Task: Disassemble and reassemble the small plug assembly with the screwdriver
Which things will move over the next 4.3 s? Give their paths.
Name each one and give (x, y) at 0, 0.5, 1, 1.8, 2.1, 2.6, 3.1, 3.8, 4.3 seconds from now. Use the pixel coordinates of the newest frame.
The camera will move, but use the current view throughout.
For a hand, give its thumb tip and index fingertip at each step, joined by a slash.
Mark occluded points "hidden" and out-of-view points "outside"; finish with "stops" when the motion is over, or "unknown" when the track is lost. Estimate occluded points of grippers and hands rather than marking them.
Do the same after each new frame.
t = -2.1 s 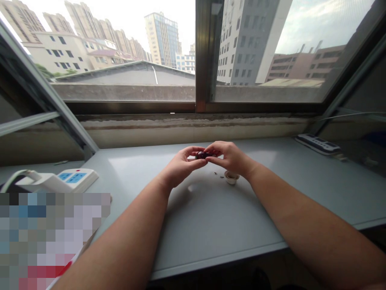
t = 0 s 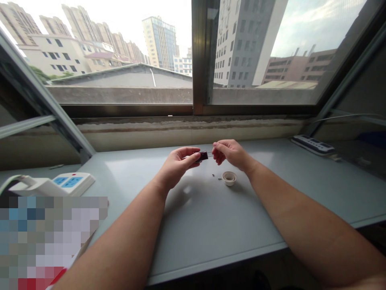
left hand: (203, 153)/(200, 151) (203, 155)/(200, 151) (203, 161)/(198, 148) (206, 162)/(203, 157) (207, 163)/(200, 161) (206, 163)/(198, 164) (207, 163)/(200, 165) (210, 162)/(203, 162) (211, 163)/(204, 161)
right hand: (211, 143)/(213, 154) (207, 154)/(210, 157) (207, 157)/(209, 156) (205, 164)/(207, 156) (201, 163)/(203, 161) (204, 162)/(202, 164) (204, 162)/(201, 164) (211, 161)/(210, 156) (209, 161)/(207, 158)

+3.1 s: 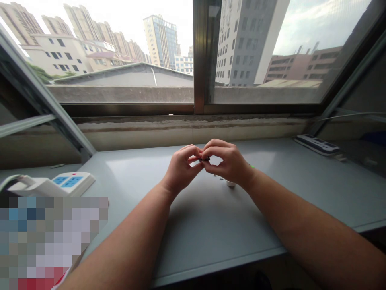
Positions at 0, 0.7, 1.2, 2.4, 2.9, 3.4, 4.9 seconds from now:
small screw: (215, 176) (215, 176) (215, 176) (215, 176) (215, 176) (215, 176) (210, 165)
left hand: (209, 163)/(201, 165) (211, 162)/(204, 162) (212, 163)/(205, 161) (210, 157)/(207, 154) (212, 160)/(207, 145) (208, 154)/(205, 148) (205, 173)/(202, 165)
right hand: (205, 163)/(203, 164) (212, 161)/(211, 156) (210, 161)/(208, 158) (209, 156)/(210, 154) (210, 154)/(213, 152) (209, 156)/(209, 152) (214, 166)/(209, 167)

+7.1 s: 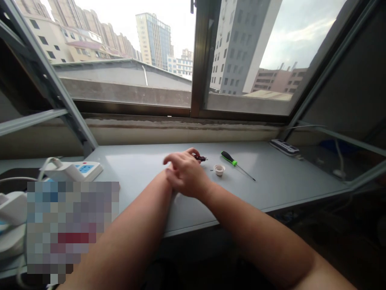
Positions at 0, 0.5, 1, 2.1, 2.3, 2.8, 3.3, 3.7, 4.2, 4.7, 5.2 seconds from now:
black plug body: (200, 159) (200, 160) (200, 158) (199, 160) (199, 159) (199, 155) (198, 154) (197, 155) (192, 151) (195, 152) (194, 154)
white round plug cap: (220, 170) (221, 167) (204, 151) (204, 154) (204, 153) (203, 151) (201, 150) (200, 151) (197, 151) (199, 154) (199, 154)
left hand: (199, 160)/(200, 159) (203, 166)/(200, 156) (205, 163)/(201, 158) (207, 162)/(201, 158) (208, 161)/(202, 158) (208, 157)/(202, 156) (207, 154)/(201, 153) (207, 156)/(203, 146) (202, 156)/(198, 148) (203, 158)/(200, 151) (206, 161)/(200, 152)
right hand: (169, 171)/(164, 167) (223, 168)/(224, 169) (206, 151)/(206, 149) (205, 157)/(204, 153) (204, 156)/(205, 153) (204, 154)/(204, 154) (205, 152)/(202, 151) (207, 155)/(202, 155) (214, 158)/(212, 156) (213, 168)/(211, 170) (226, 161)/(224, 153)

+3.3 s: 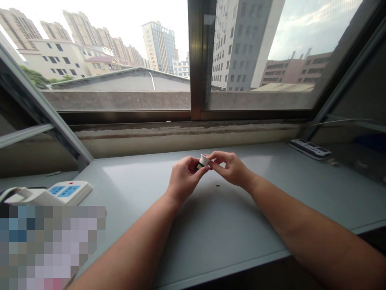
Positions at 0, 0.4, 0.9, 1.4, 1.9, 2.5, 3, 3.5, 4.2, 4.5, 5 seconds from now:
black plug body: (200, 166) (200, 169) (193, 164) (197, 164) (196, 166) (201, 174) stops
white round plug cap: (204, 161) (203, 163) (199, 162) (201, 166) (203, 167) (209, 174) stops
green and black screwdriver: (240, 167) (240, 167) (240, 167) (240, 167) (240, 168) (244, 139) (235, 145) (236, 146) (233, 149) stops
left hand: (211, 167)/(204, 164) (211, 169)/(206, 156) (206, 169)/(201, 158) (208, 171)/(203, 162) (211, 175)/(203, 163) (214, 184)/(211, 172) (214, 184)/(213, 174) stops
right hand: (209, 164)/(205, 163) (211, 168)/(206, 168) (221, 170)/(219, 167) (220, 182)/(218, 184) (237, 170)/(234, 161) (243, 145)/(259, 117) (232, 155)/(242, 130) (232, 155)/(246, 130) (228, 160)/(242, 134) stops

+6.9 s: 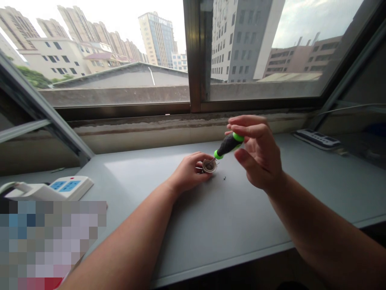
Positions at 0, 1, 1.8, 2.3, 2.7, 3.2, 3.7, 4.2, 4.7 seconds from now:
green and black screwdriver: (226, 147) (224, 149) (223, 153) (226, 155) (225, 155) (224, 154) (225, 154) (225, 153) (239, 138)
right hand: (233, 156)/(233, 135) (231, 157)/(236, 142) (229, 161)/(234, 150) (226, 163)/(236, 152) (226, 159)/(238, 154) (223, 162)/(235, 156) (222, 162)/(236, 153) (224, 161)/(237, 152) (231, 154)/(256, 123)

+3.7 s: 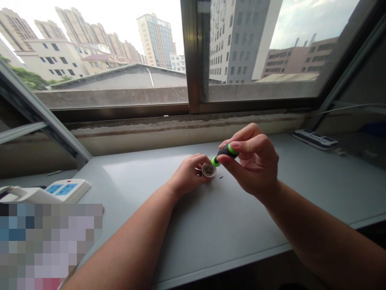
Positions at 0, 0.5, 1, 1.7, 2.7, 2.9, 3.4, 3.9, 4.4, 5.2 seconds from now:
green and black screwdriver: (223, 155) (223, 154) (237, 140) (244, 132) (233, 139) (233, 139) (230, 142) (226, 146) (232, 152) (229, 152)
left hand: (210, 178)/(211, 170) (211, 178)/(211, 170) (211, 175)/(209, 161) (210, 176)/(216, 156) (215, 181)/(212, 172) stops
right hand: (220, 164)/(234, 155) (222, 163)/(234, 154) (229, 155)/(253, 124) (236, 144)/(264, 112) (227, 152)/(246, 122) (226, 153)/(244, 122) (222, 159)/(241, 127) (231, 157)/(239, 136) (229, 162)/(246, 146) (232, 161)/(241, 149)

